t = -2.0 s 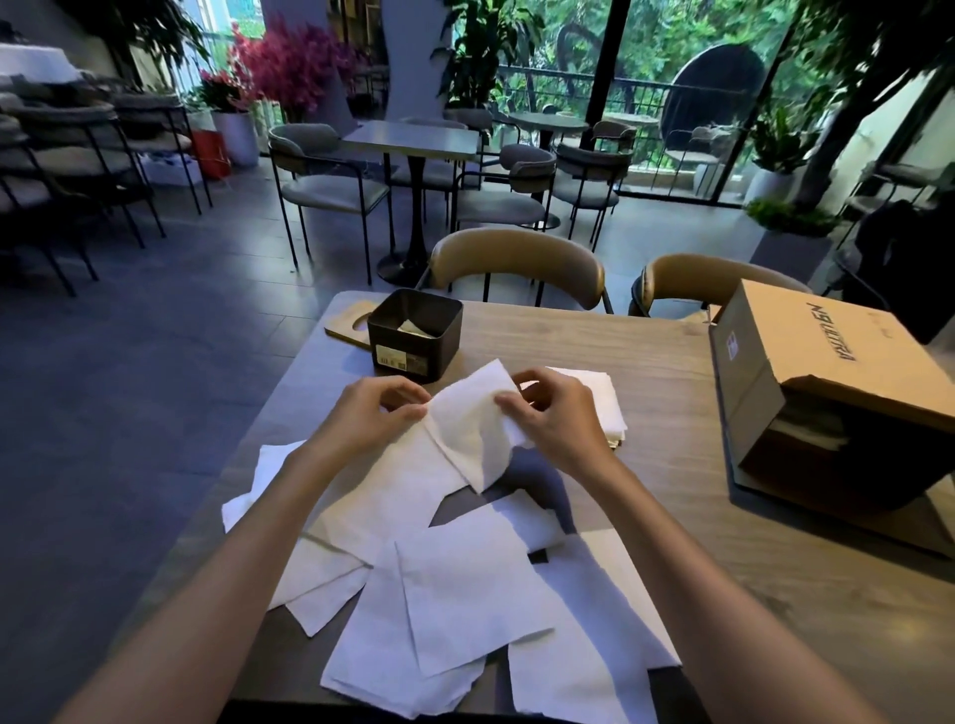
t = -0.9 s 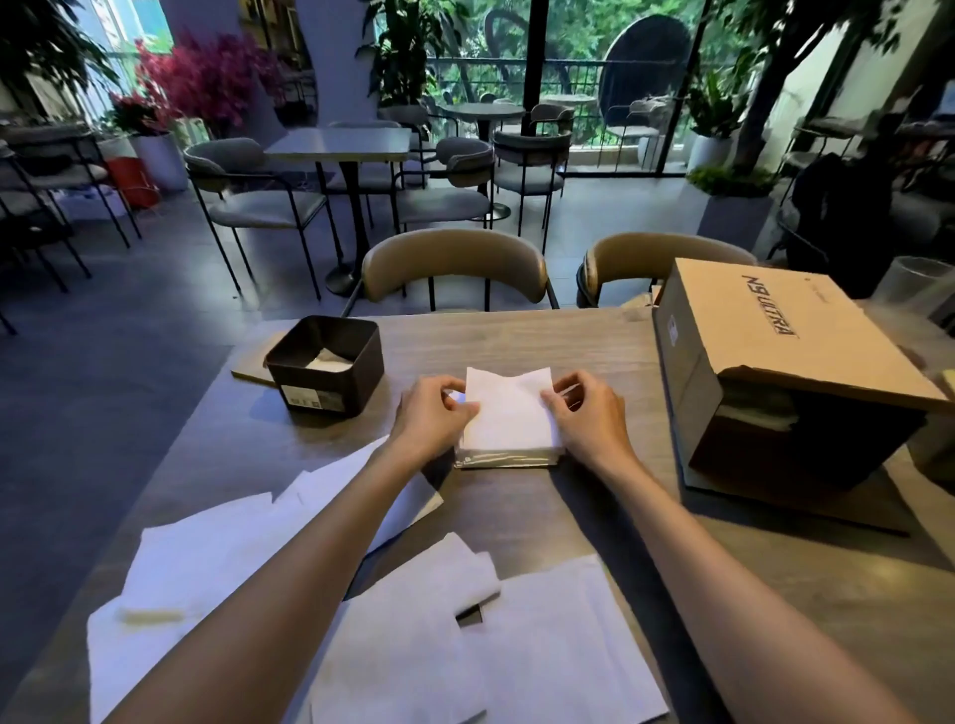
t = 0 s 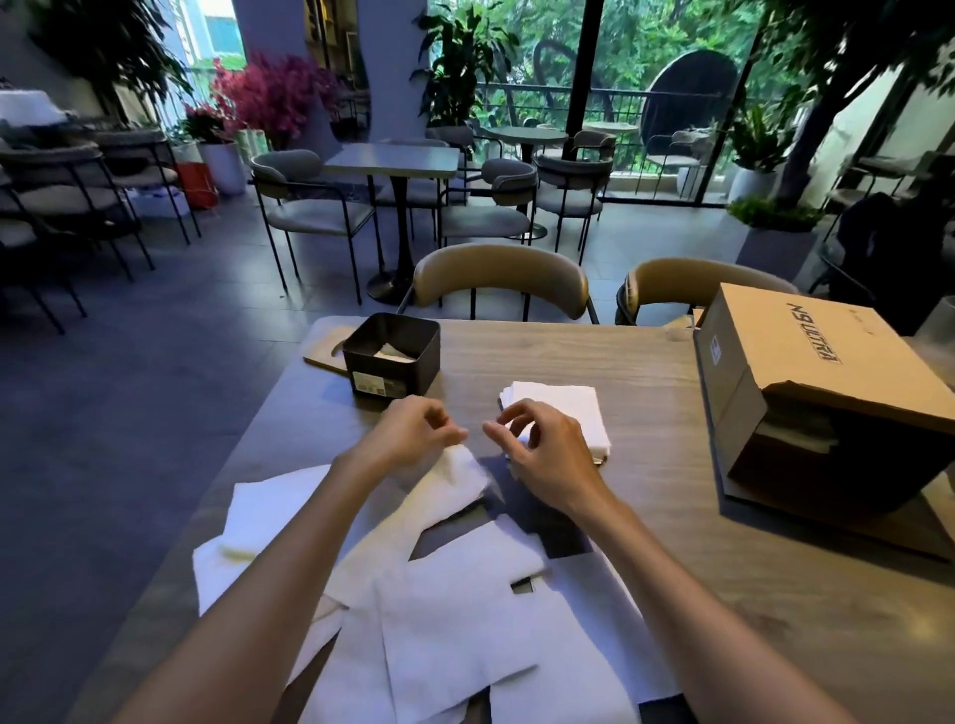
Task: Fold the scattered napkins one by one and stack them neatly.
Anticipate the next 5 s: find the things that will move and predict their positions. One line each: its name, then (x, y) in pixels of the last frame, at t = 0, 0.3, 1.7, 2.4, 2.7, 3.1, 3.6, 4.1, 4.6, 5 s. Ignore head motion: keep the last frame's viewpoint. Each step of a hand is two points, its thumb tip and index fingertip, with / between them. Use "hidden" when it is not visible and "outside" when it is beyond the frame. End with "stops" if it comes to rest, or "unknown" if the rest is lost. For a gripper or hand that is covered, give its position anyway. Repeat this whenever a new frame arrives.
white paper napkin: (445, 484) (455, 428) (555, 412) (555, 412) (555, 412) hidden hidden hidden hidden hidden
white paper napkin: hidden (367, 490) (367, 490) (400, 459) (467, 405) (548, 387) (551, 407) stops
white paper napkin: (370, 564) (370, 564) (370, 564) (370, 564) (370, 564) (370, 564) (370, 564) (370, 564) (329, 541) (370, 463)
left hand: (465, 435)/(456, 438) (451, 402)/(423, 368) (506, 404)/(501, 392) (401, 432)/(390, 429) (427, 412)/(428, 394) (511, 398)/(509, 394) (518, 415)/(512, 392) (477, 432)/(475, 437) (355, 473)/(341, 473) (359, 425)/(368, 424)
right hand: (485, 428)/(499, 425) (460, 412)/(464, 415) (565, 399)/(597, 369) (408, 461)/(415, 454) (478, 406)/(482, 405) (575, 376)/(590, 383) (570, 406)/(592, 405) (489, 468)/(510, 462) (370, 506)/(391, 493) (399, 457)/(406, 432)

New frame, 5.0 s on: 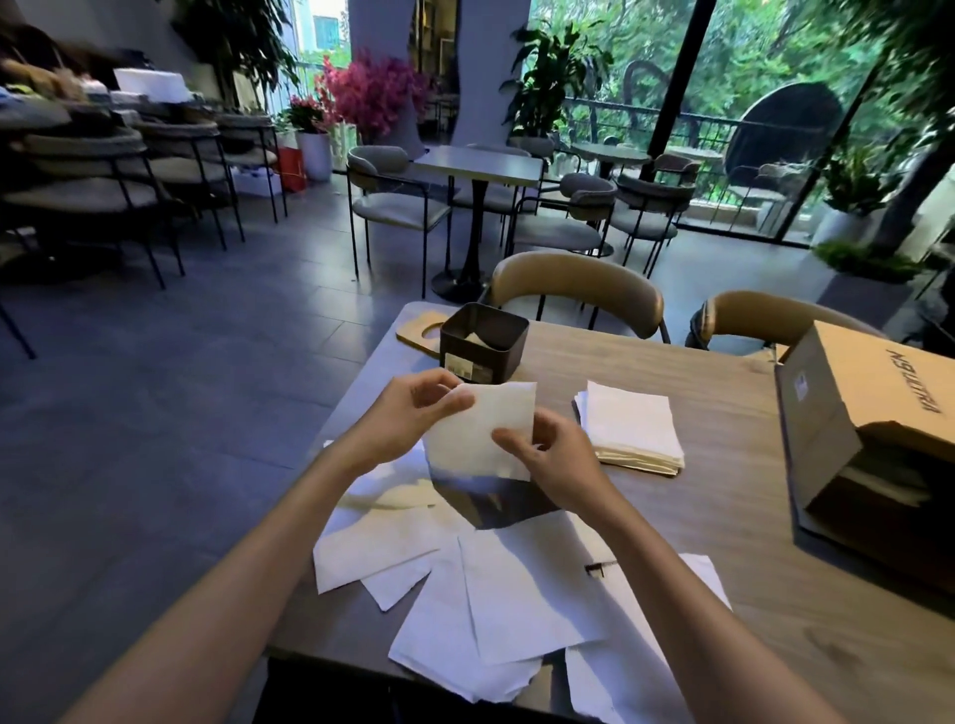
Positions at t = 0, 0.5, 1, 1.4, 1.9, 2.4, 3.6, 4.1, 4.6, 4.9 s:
white paper napkin: (480, 430) (584, 407) (631, 408) (621, 415) (639, 420) (639, 420) hidden hidden hidden hidden
white paper napkin: (391, 481) (391, 481) (391, 481) (391, 481) (391, 481) (397, 463) (630, 406) (632, 416) stops
white paper napkin: (373, 540) (373, 540) (373, 540) (373, 540) (373, 540) (373, 540) (373, 540) (373, 540) (380, 515) (359, 517)
left hand: (472, 396)/(475, 398) (551, 395)/(555, 398) (603, 393)/(595, 384) (599, 408)/(587, 371) (498, 423)/(489, 421) (387, 448)/(377, 451) (599, 397)/(592, 397) (593, 407)/(582, 396) (376, 479)/(358, 465) (366, 464)/(351, 467)
right hand: (495, 432)/(501, 412) (617, 405)/(616, 418) (664, 402)/(679, 405) (651, 424)/(672, 411) (560, 417)/(569, 406) (406, 452)/(421, 423) (661, 400)/(673, 404) (661, 408)/(679, 405) (441, 459)/(446, 443) (388, 472)/(398, 456)

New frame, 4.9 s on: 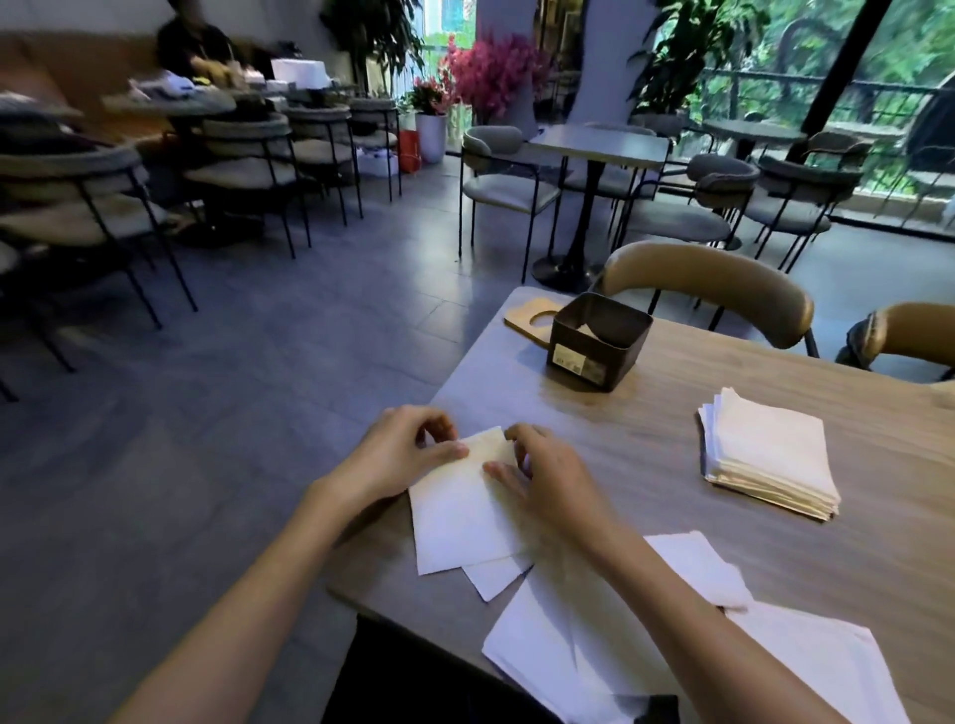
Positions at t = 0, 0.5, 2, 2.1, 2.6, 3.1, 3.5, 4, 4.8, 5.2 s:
white paper napkin: (466, 505) (567, 415) (809, 402) (802, 415) (795, 430) (793, 436) (793, 436) (793, 436) hidden hidden
white paper napkin: hidden hidden (673, 443) (673, 443) (673, 443) (673, 443) (625, 455) (714, 402) (779, 430) (775, 439)
left hand: (467, 448)/(452, 449) (529, 381)/(530, 377) (738, 393)/(728, 419) (732, 403)/(726, 424) (737, 420)/(722, 402) (697, 416)/(680, 401) (587, 417)/(576, 421) (647, 397)/(639, 380) (734, 404)/(727, 384) (737, 423)/(718, 413)
right hand: (489, 460)/(500, 444) (616, 394)/(602, 392) (846, 429)/(835, 431) (835, 444)/(823, 443) (818, 450)/(820, 448) (815, 440)/(851, 426) (659, 416)/(675, 399) (744, 393)/(739, 401) (807, 434)/(822, 438) (827, 424)/(840, 424)

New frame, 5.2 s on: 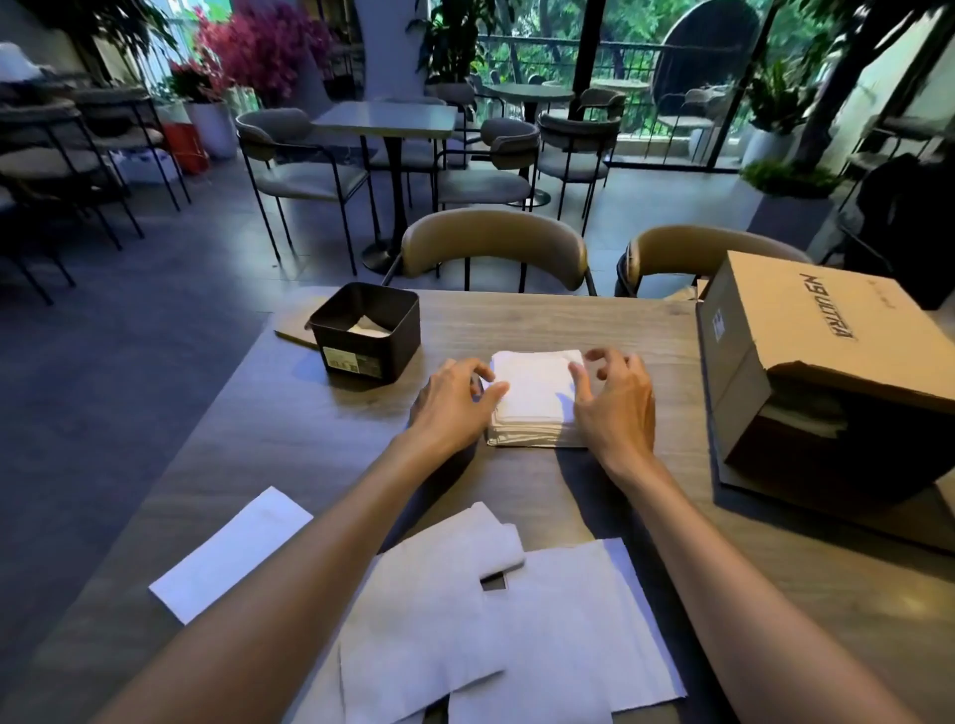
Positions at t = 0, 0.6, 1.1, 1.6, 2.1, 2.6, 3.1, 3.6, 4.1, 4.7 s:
white paper napkin: (418, 620) (421, 612) (444, 496) (508, 397) (538, 377) (540, 383) (540, 383) hidden hidden hidden
white paper napkin: (492, 543) (492, 543) (492, 543) (492, 543) (492, 543) (492, 543) (425, 515) (479, 391) (537, 371) (538, 381)
left hand: (504, 383)/(491, 376) (434, 534)/(427, 525) (418, 457)/(422, 439) (480, 400)/(475, 393) (512, 364)/(504, 342) (497, 428)/(475, 435) (448, 467)/(440, 457) (462, 376)/(462, 377) (513, 360)/(499, 368) (531, 393)/(509, 385)
right hand: (574, 362)/(586, 358) (413, 476)/(424, 477) (467, 485)/(480, 494) (563, 380)/(562, 384) (580, 385)/(581, 396) (503, 428)/(525, 430) (452, 486)/(471, 490) (533, 383)/(542, 372) (581, 363)/(582, 362) (586, 395)/(571, 383)

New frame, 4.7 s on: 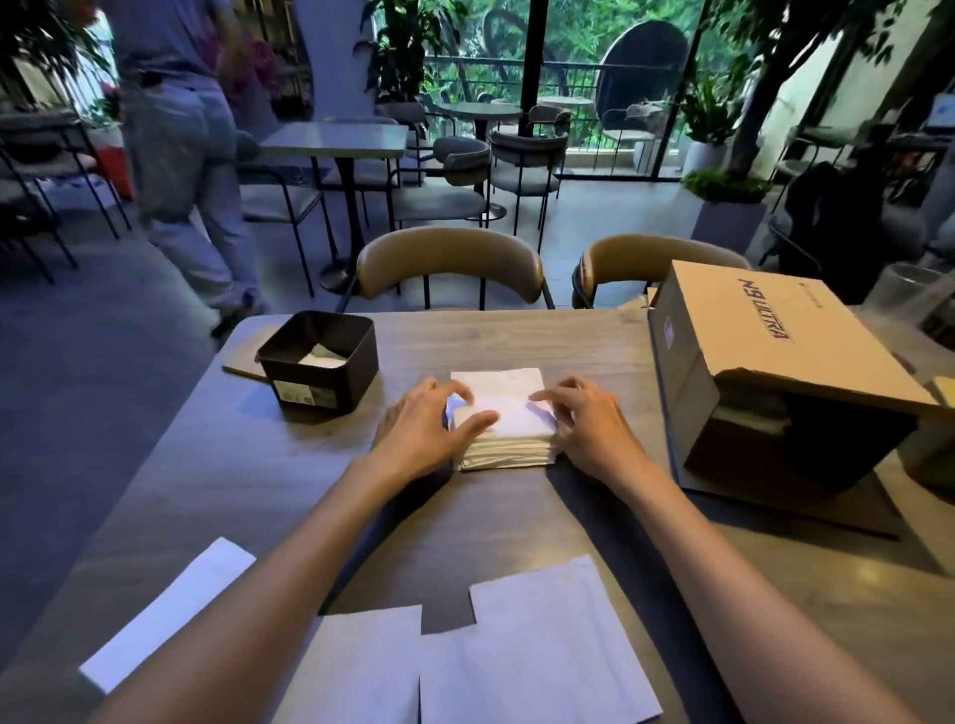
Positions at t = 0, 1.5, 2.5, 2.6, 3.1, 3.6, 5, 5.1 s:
white paper napkin: (570, 627) (505, 410) (498, 402) (498, 402) (498, 402) (498, 402) hidden hidden
white paper napkin: (489, 679) (489, 679) (489, 679) (489, 679) (518, 658) (503, 486) (502, 403) (499, 393)
left hand: (493, 414)/(471, 406) (479, 412)/(469, 396) (504, 465)/(483, 463) (508, 573)/(487, 548) (495, 592)/(488, 585) (471, 451)/(457, 425) (466, 401)/(458, 367) (466, 390)/(456, 355)
right hand: (549, 411)/(533, 399) (548, 410)/(556, 411) (519, 423)/(536, 419) (514, 442)/(529, 438) (513, 604)/(529, 575) (537, 445)/(541, 441) (533, 378)/(543, 373) (528, 369)/(540, 361)

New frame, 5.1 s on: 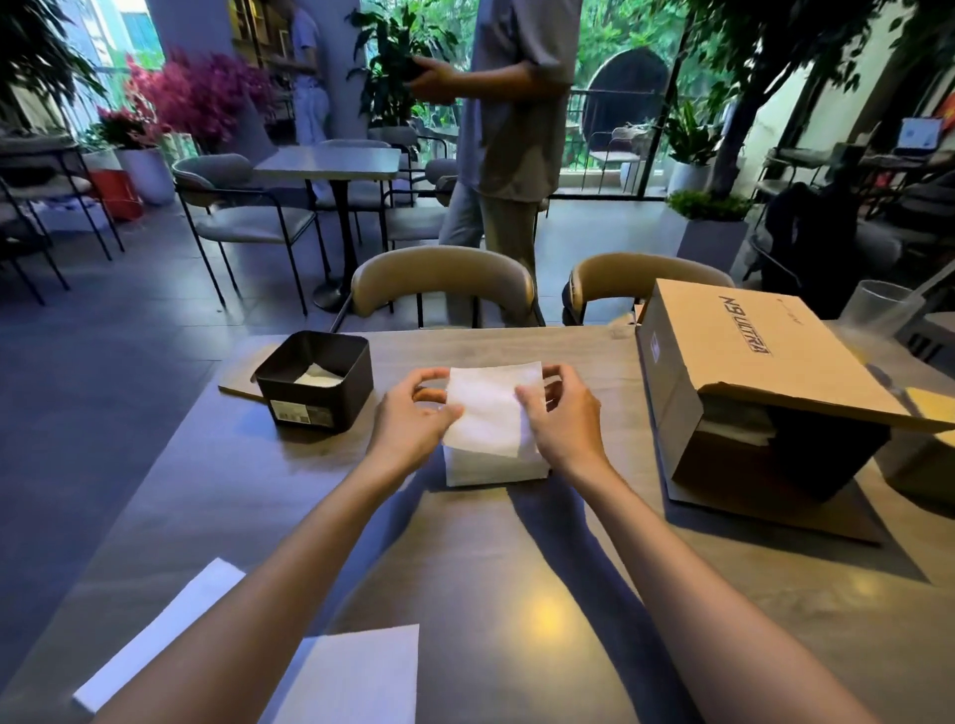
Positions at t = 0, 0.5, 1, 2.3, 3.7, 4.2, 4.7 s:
white paper napkin: (351, 676) (351, 676) (351, 676) (499, 398) (471, 444) (471, 444) hidden
white paper napkin: (164, 634) (164, 634) (164, 634) (164, 634) (206, 675) (320, 525) (483, 409)
left hand: (459, 406)/(449, 372) (464, 423)/(470, 399) (434, 538)/(424, 531) (471, 400)/(457, 369) (230, 556)/(236, 537) (298, 506)/(298, 495) (452, 395)/(446, 377)
right hand: (519, 385)/(530, 377) (515, 399)/(516, 379) (453, 444)/(455, 419) (518, 398)/(529, 391) (215, 603)/(257, 571) (352, 476)/(372, 480) (518, 388)/(528, 397)

